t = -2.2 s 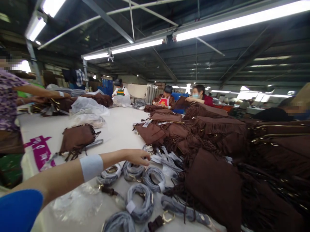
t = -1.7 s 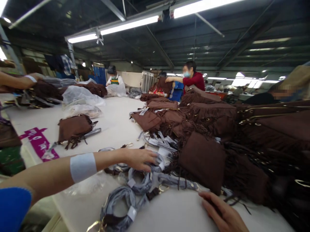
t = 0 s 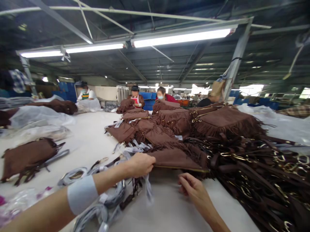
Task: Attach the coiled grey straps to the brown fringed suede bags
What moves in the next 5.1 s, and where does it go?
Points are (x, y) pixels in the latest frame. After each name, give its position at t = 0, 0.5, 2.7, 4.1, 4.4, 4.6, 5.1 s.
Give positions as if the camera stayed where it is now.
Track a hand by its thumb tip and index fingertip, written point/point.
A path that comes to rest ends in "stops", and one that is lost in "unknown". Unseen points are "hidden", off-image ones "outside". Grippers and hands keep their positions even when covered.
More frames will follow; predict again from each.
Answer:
brown fringed suede bag: (174, 159) (170, 170) (159, 165) stops
coiled grey strap: (92, 219) (92, 219) (92, 219) (92, 219) (92, 219) (92, 219) (86, 223)
crumpled clear plastic packet: (24, 203) (24, 203) (27, 217) (40, 204) stops
left hand: (151, 166)/(150, 167) (148, 198)/(158, 187) (31, 222)/(44, 202) (124, 224)/outside outside (131, 207)/(132, 203) (127, 192)/(128, 198)
right hand: (179, 177)/(177, 182) (146, 202)/(148, 203) (79, 219)/(75, 231) unknown

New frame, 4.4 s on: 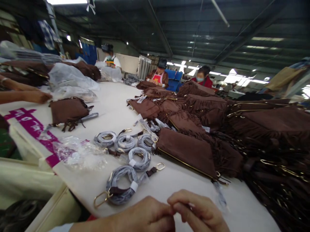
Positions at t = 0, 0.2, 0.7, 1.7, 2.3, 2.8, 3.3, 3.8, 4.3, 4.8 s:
brown fringed suede bag: (186, 151) (186, 151) (186, 151) (186, 151) (186, 151) (186, 151) (186, 151) (186, 149) (199, 149) (192, 150)
coiled grey strap: (122, 184) (122, 184) (120, 177) (124, 175) (132, 185) (166, 191) (184, 184) (197, 190) (191, 199) (182, 197)
left hand: (174, 221)/outside (158, 177)/(157, 173) (153, 163)/(154, 169) (156, 165)/(157, 171) (168, 172)/(167, 180) (206, 167)/(197, 175) (233, 163)/(231, 170) (179, 159)/(181, 155) (186, 135)/(182, 139) (178, 139)/(177, 143)
right hand: (173, 202)/(167, 206) (182, 176)/(180, 177) (174, 176)/(177, 187) (169, 176)/(172, 187) (168, 173)/(169, 183) (193, 171)/(188, 173) (225, 165)/(218, 168) (243, 173)/(241, 181) (204, 168)/(205, 177) (190, 162)/(187, 166)

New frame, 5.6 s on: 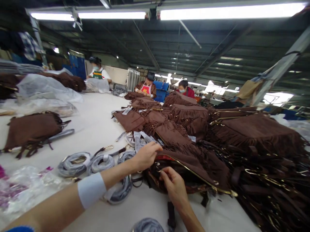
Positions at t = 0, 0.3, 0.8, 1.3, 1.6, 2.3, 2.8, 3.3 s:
brown fringed suede bag: (186, 169) (183, 171) (183, 170) (178, 169) (182, 169) (181, 172) (173, 169) (174, 171)
coiled grey strap: (148, 227) outside (147, 231) outside (145, 228) (149, 213) (146, 214) (146, 217)
left hand: (155, 154)/(162, 153) (153, 173)/(165, 172) (147, 162)/(151, 167) (151, 170)/(151, 171) (153, 163)/(151, 167) (172, 168)/(170, 169) (171, 164)/(168, 166) (169, 163)/(167, 161)
right hand: (161, 170)/(159, 176) (161, 173)/(156, 170) (158, 170)/(156, 176) (157, 171)/(154, 176) (162, 171)/(159, 171) (192, 152)/(184, 152) (174, 160)/(172, 160) (171, 161)/(168, 162)

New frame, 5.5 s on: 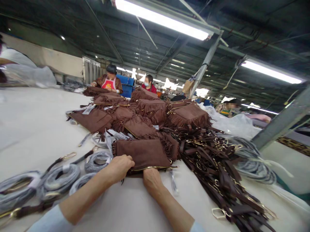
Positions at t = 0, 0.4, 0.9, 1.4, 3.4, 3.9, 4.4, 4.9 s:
brown fringed suede bag: (141, 155) (141, 156) (140, 162) (137, 168) outside (19, 147) stops
left hand: (126, 167)/(131, 171) (128, 173)/(129, 172) (149, 196)/(147, 193) (172, 199)/(167, 187) outside outside outside outside/(34, 218)
right hand: (146, 170)/(140, 169) (180, 173)/(171, 169) (179, 189)/(172, 186) (175, 190)/(177, 197) unknown

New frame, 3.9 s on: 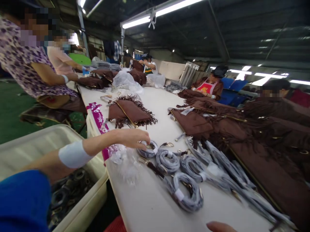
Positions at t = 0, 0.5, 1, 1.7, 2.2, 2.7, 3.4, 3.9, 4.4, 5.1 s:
coiled grey strap: (186, 191) (186, 191) (186, 191) (186, 191) (186, 191) (186, 191) (217, 163) (227, 168) (235, 194) outside
crumpled clear plastic packet: (126, 161) (132, 164) (136, 163) (123, 152) (132, 155) stops
left hand: (143, 148)/(148, 147) (144, 160)/(145, 166) (156, 185)/(159, 174) (144, 169)/(149, 167) (207, 214)/outside outside (222, 162)/(217, 170) (216, 157)/(227, 167) (224, 178)/(218, 193) outside/(294, 222)

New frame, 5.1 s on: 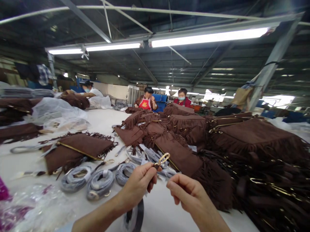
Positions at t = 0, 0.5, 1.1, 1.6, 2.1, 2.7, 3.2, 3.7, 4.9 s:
coiled grey strap: (133, 214) (137, 219) (159, 223) outside outside outside (227, 227) outside outside
brown fringed suede bag: (179, 155) (179, 155) (179, 155) (179, 155) (179, 155) (175, 163) (177, 161) (183, 166) (178, 174)
left hand: (158, 167)/(158, 179) (164, 180)/(169, 171) (190, 166)/(188, 177) (163, 169)/(163, 170) (166, 196)/(162, 199) (167, 182)/(166, 179) (178, 186)/(176, 185) (173, 167)/(172, 167) (166, 163)/(164, 167)
right hand: (167, 181)/(171, 194) (164, 180)/(166, 190) (188, 176)/(182, 166) (266, 177)/(274, 177) (291, 177)/(299, 180) (214, 196)/(219, 206) (188, 194)/(182, 196) (216, 200)/(215, 204) (194, 207)/(195, 209)

